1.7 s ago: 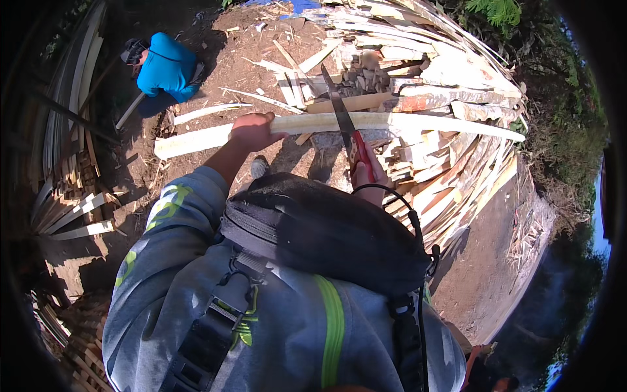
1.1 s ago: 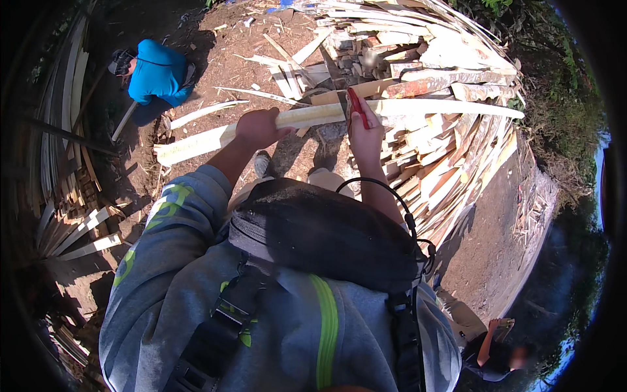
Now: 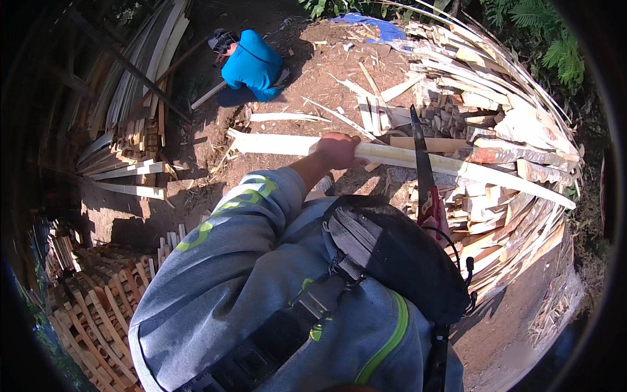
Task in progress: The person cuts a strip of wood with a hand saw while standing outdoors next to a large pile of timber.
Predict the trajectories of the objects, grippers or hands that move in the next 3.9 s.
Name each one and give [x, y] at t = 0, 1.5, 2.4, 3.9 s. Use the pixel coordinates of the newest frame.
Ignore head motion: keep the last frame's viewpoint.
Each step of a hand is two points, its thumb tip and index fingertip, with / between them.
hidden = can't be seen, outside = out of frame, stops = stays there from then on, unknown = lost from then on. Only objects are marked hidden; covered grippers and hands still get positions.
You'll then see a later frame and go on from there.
red-handled hand saw: [425, 174] [423, 139] [426, 142] [426, 145]
right hand: [432, 198]/[438, 181] [427, 175]/[432, 160] [427, 174]/[433, 159] [430, 169]/[432, 154]

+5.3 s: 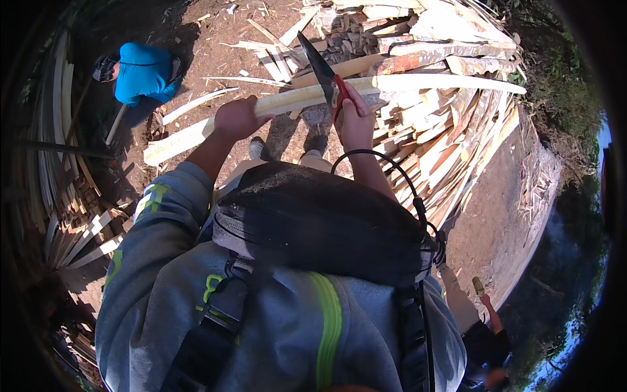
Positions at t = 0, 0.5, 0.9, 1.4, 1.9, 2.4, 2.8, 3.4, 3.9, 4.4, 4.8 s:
red-handled hand saw: [327, 80] [326, 76] [328, 84] [328, 84] [327, 78] [323, 75] [330, 86] [326, 74] [336, 43] [330, 84] [339, 113]
right hand: [346, 107]/[345, 90] [341, 109]/[340, 91] [350, 121]/[346, 101] [348, 121]/[349, 101] [343, 101]/[342, 86] [337, 103]/[338, 88] [344, 116]/[346, 97] [342, 92]/[341, 76] [349, 52]/[351, 35] [343, 116]/[349, 93] [347, 141]/[352, 119]

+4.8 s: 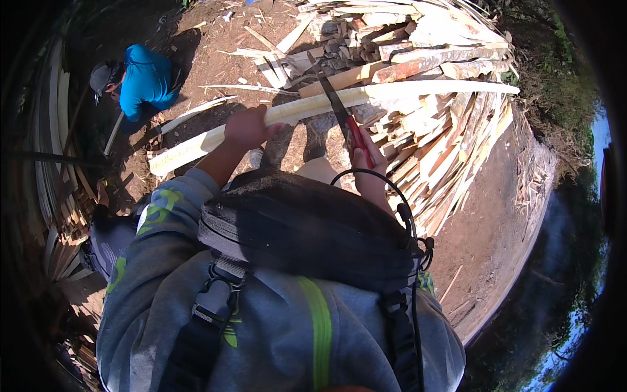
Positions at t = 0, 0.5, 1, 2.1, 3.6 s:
red-handled hand saw: [346, 120] [336, 102] [335, 100] [328, 79] [332, 90]
long pale wood strip: [319, 104] [315, 104] [315, 105] [313, 104] [305, 100]
right hand: [355, 147]/[358, 126] [353, 130]/[355, 111] [344, 127]/[340, 123] [331, 111]/[330, 113] [330, 124]/[333, 125]

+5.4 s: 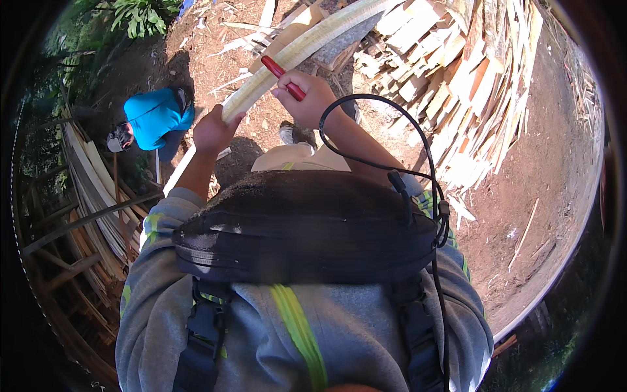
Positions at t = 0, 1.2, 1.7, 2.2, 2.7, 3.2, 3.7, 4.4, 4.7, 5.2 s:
red-handled hand saw: [263, 57] [303, 89] [305, 90] [311, 90] [304, 89] [313, 94] [313, 93] [278, 70] [272, 65] [265, 56]
long pale wood strip: [266, 76] [275, 73] [275, 76] [277, 75] [279, 72] [278, 75] [280, 75] [269, 65] [270, 63] [274, 63]
left hand: [244, 115]/[223, 115] [249, 115]/[228, 116] [250, 116]/[229, 115] [251, 115]/[231, 114] [252, 113]/[232, 113] [253, 114]/[234, 113] [254, 115]/[233, 114] [242, 107]/[223, 102] [244, 103]/[226, 100] [250, 104]/[229, 99]
right hand: [277, 93]/[284, 91] [337, 145]/[341, 144] [334, 140]/[340, 138] [343, 145]/[347, 146] [340, 142]/[343, 142] [343, 141]/[347, 144] [341, 150]/[346, 150] [308, 118]/[300, 98] [297, 106]/[292, 100] [291, 63]/[286, 60]

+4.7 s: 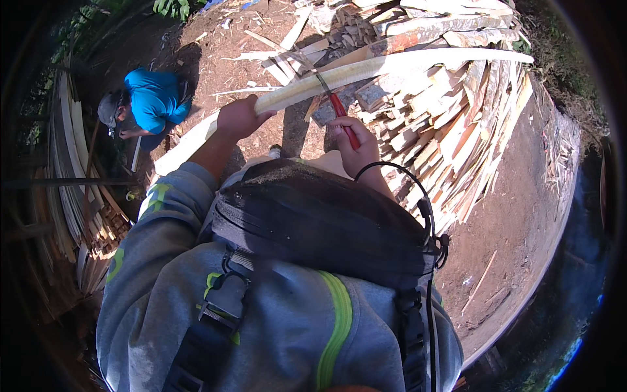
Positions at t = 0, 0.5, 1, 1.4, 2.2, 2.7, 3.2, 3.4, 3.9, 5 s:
red-handled hand saw: [326, 90] [328, 80] [333, 96] [317, 68] [328, 81] [324, 76] [374, 7] [346, 72] [323, 91] [326, 78]
long pale wood strip: [310, 86] [315, 88] [321, 86] [310, 89] [314, 90] [310, 88] [300, 86] [301, 87] [297, 87] [305, 91]
right hand: [336, 132]/[332, 125] [350, 96]/[344, 91] [351, 143]/[356, 117] [333, 86]/[331, 73] [347, 100]/[343, 80] [339, 66]/[332, 54] [372, 9]/outside [356, 112]/[365, 82] [331, 142]/[328, 104] [340, 105]/[336, 86]

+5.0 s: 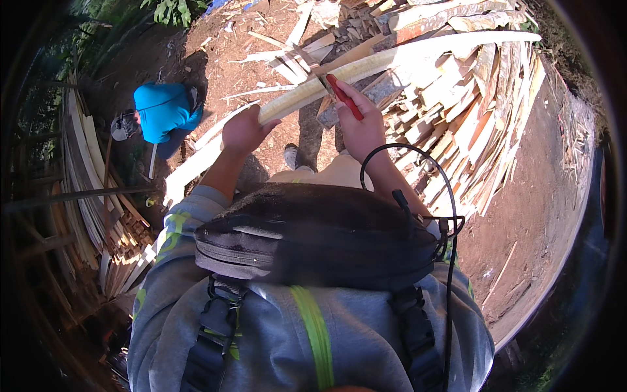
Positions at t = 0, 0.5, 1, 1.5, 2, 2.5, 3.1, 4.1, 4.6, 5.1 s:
red-handled hand saw: [325, 80] [325, 65] [322, 90] [324, 84] [334, 94] [339, 95] [344, 107] [332, 96] [340, 102] [348, 111]
left hand: [280, 124]/[257, 117] [282, 124]/[262, 115] [281, 123]/[260, 118] [283, 124]/[262, 118] [285, 128]/[270, 121] [279, 124]/[266, 118] [286, 117]/[272, 116] [284, 127]/[262, 119] [288, 126]/[266, 118] [289, 126]/[270, 116]
right hand: [342, 108]/[336, 87] [346, 106]/[346, 76] [340, 135]/[337, 107] [344, 104]/[338, 88] [356, 132]/[350, 126] [367, 133]/[360, 126] [376, 159]/[372, 151] [348, 141]/[344, 136] [364, 147]/[362, 144] [372, 159]/[370, 157]

